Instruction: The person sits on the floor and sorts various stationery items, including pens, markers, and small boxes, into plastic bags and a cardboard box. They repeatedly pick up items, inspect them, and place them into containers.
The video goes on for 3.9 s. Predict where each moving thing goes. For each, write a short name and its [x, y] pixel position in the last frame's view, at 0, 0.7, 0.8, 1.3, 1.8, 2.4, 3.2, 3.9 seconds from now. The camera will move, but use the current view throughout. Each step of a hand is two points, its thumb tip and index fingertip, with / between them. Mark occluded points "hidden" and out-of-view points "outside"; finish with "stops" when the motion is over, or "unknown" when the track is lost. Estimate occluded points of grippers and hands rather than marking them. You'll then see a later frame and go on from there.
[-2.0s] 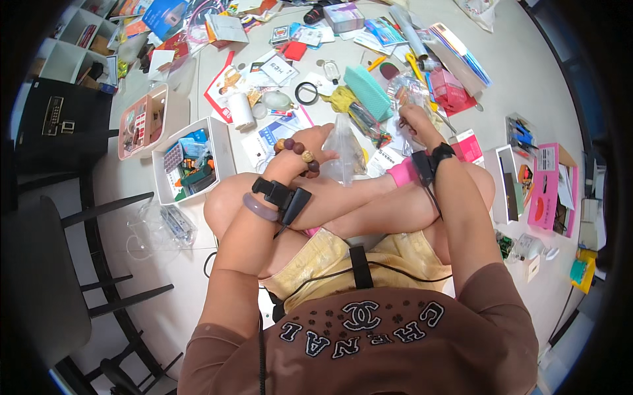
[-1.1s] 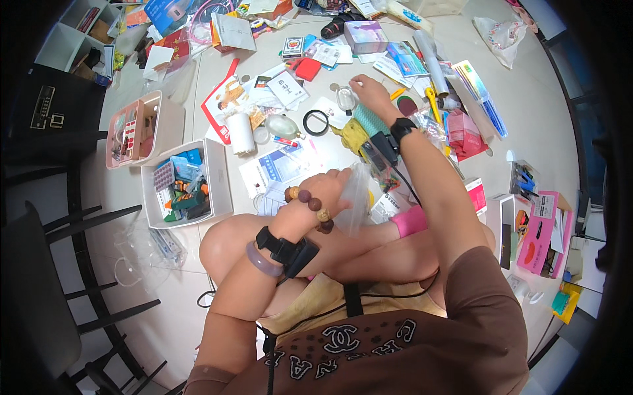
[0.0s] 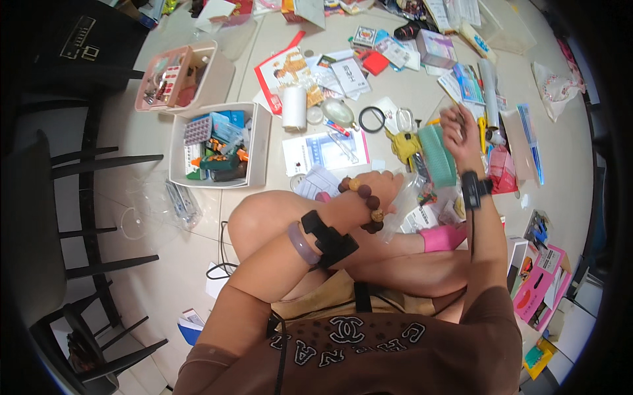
translucent plastic bag: [404, 202] [390, 199] stops
handful of coins: [460, 129] [462, 184] [457, 180] [450, 181] stops
white booklet with Chinese characters: [350, 77] [350, 77] [350, 77] [387, 129] stops
red-edged white leaflet: [283, 74] [287, 72] [288, 72] [291, 70] [282, 78] [271, 87] stops
left hand: [392, 210]/[395, 181] [318, 47]/[316, 37] [321, 50]/[321, 47] [354, 80]/[345, 65] [287, 59]/[287, 64] [306, 55]/[302, 53] [295, 49]/[298, 54] [324, 74]/[320, 70]
right hand: [460, 106]/[460, 115] [472, 153]/[466, 156] [466, 149]/[458, 152] [455, 152]/[447, 156] [452, 154]/[445, 159] [454, 156]/[447, 161] stops

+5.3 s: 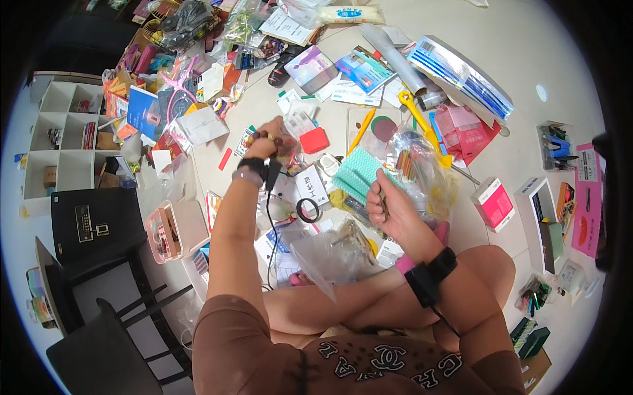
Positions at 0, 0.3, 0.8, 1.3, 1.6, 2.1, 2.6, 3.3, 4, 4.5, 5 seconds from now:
handful of coins: [384, 206] [384, 206] hidden hidden hidden [398, 193] [405, 187] [404, 176] hidden hidden hidden
blue packet with colorful print: [298, 122] [304, 150] [339, 193] [342, 193] [345, 191] [372, 159] [382, 151] [373, 150] [382, 312] [551, 324] hidden
small white card pack: hidden [321, 142] [321, 142] [321, 142] [321, 142] [324, 140] [294, 151] [130, 283] [374, 291] [550, 333] hidden
left hand: [289, 138]/[281, 131] [285, 159]/[283, 158] [333, 219]/[311, 192] [316, 195]/[312, 184] [317, 197]/[314, 186] [313, 149]/[307, 136] [292, 151]/[277, 145] [127, 289]/[130, 281] [349, 285]/[341, 285] [363, 273]/[366, 261] [274, 232]/[274, 223]
right hand: [380, 171]/[378, 190] [376, 169]/[373, 188] [359, 185]/[360, 189] [366, 180]/[371, 186] [369, 177]/[375, 185] [393, 158]/[400, 170] [403, 153]/[406, 165] [397, 145]/[405, 156] [411, 304]/[410, 303] [544, 340]/[538, 340] [525, 377]/[523, 376]

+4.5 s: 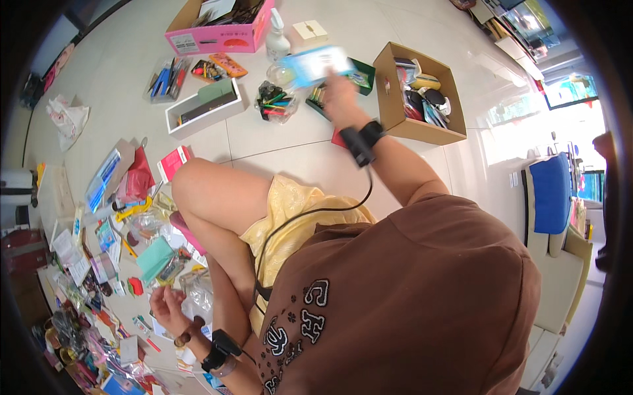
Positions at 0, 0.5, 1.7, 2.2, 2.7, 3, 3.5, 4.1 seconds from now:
yellow lint roller: [425, 83] hidden [414, 72] [416, 76] [428, 34] [329, 40] [320, 46] [318, 47]
left hand: [165, 291]/[161, 287] [159, 331]/[158, 329] [159, 347]/[156, 347] [161, 363]/[155, 363] [173, 316]/[164, 313] [194, 257]/[185, 254] [203, 229]/[197, 226] [207, 217]/[202, 213]
right hand: [330, 71]/[331, 79] [398, 78]/[398, 81] [405, 82]/[405, 87] [421, 78]/[413, 81] [437, 48]/[433, 61] [333, 45]/[339, 57] [330, 51]/[332, 62] [411, 123]/[418, 119]

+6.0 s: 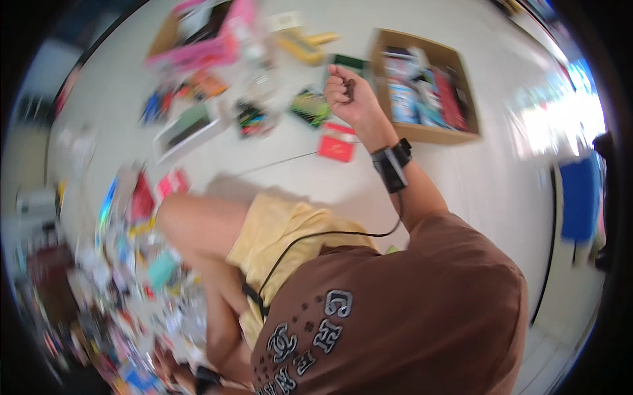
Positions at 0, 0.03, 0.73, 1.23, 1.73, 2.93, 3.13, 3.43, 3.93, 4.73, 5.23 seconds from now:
translucent plastic bag: [194, 311] [194, 311] [194, 311] [194, 311] [194, 311] [194, 311] [194, 311] [194, 311] [183, 319] [182, 334] [183, 329]
handful of coins: [349, 90] [327, 91] [147, 252] [140, 255] [149, 264] hidden hidden hidden hidden hidden hidden
small clear packet of colorful pieces: hidden hidden [171, 305] [171, 305] [168, 311] [166, 293] [165, 287] [151, 285] [146, 284] [186, 264] [179, 274]
left hand: [160, 318]/[160, 313] [159, 329]/[159, 324] [178, 349]/[177, 347] [171, 316]/[162, 316] [162, 314]/[163, 307] [163, 299]/[161, 296] [166, 310]/[164, 305] [197, 332]/[203, 332] [180, 327]/[184, 330] [178, 335]/[181, 333] [182, 327]/[185, 326]
right hand: [356, 70]/[355, 74] [324, 74]/[324, 75] [130, 256]/[137, 259] [126, 255]/[131, 261] [135, 265]/[143, 274] [154, 284]/[160, 283] [156, 283]/[160, 278] [145, 279]/[151, 273] [141, 278]/[147, 272] [178, 270]/[177, 254] [173, 275]/[175, 268]

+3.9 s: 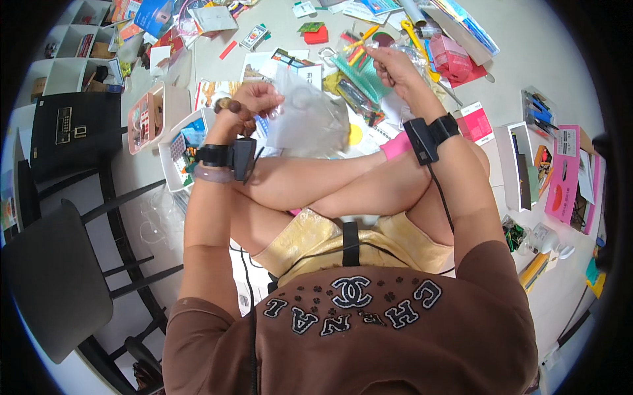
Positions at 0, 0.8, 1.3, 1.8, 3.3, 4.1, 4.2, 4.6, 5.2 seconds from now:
translucent plastic bag: [308, 118] [286, 120] [293, 118] [324, 137] [342, 123] [361, 135] [355, 141] [323, 137] [347, 140]
small clear packet of colorful pieces: [354, 52] [369, 105] [362, 101] [393, 113] [371, 112] [409, 117] [385, 141] [375, 159] [352, 144]
long clear pack of dark pens: [359, 102] [359, 102] [347, 87] [378, 84] hidden [379, 110] [357, 159] [381, 181] hidden
teal textured cloth: [366, 77] [366, 77] [366, 77] [353, 71] stops
left hand: [280, 99]/[275, 105] [270, 102]/[273, 104] [286, 109]/[287, 113] [355, 169]/[355, 167] [315, 119]/[312, 123] [340, 132]/[338, 135] [343, 133]/[341, 134] [352, 147]/[347, 145] [335, 130]/[332, 129]
right hand: [366, 48]/[376, 61] [364, 97]/[383, 95] [364, 95]/[371, 98] [395, 107]/[400, 108] [368, 125]/[374, 130] [398, 118]/[402, 128] [389, 153]/[398, 162] [375, 155]/[392, 160] [335, 120]/[344, 130]

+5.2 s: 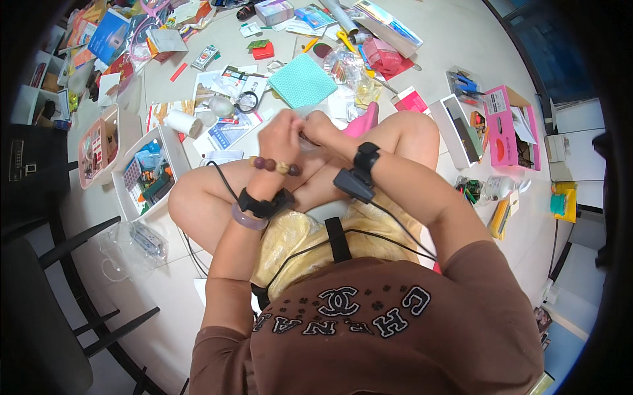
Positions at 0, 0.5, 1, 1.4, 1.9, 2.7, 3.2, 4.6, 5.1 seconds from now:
translucent plastic bag: [307, 133] [297, 121] [297, 122] [295, 119] [291, 120] [291, 120] [291, 120] [297, 122] [294, 116]
small clear packet of colorful pieces: [311, 137] [290, 126] [291, 125] [287, 121] [289, 120] [289, 120] [289, 120] [293, 122] hidden
zip bag of colored sticks: [344, 67] [344, 67] [349, 71] [364, 78] [378, 162] [416, 153] [421, 155] [347, 97] [366, 108]
zip bag with blue disc: hidden hidden hidden hidden [338, 131] [352, 145] [361, 150] hidden hidden
left hand: [299, 120]/[295, 121] [275, 114]/[272, 116] [274, 114]/[273, 117] [277, 113]/[268, 107] [350, 142]/[359, 131] [356, 152]/[363, 145] [361, 152]/[367, 147] [282, 125]/[277, 122] [293, 123]/[291, 127]
right hand: [292, 118]/[299, 129] [353, 72]/[363, 76] [352, 60]/[364, 65] [386, 64]/[390, 68] [407, 134]/[405, 134] [438, 148]/[440, 156] [443, 154]/[444, 159] [351, 101]/[357, 108] [378, 110]/[376, 115]

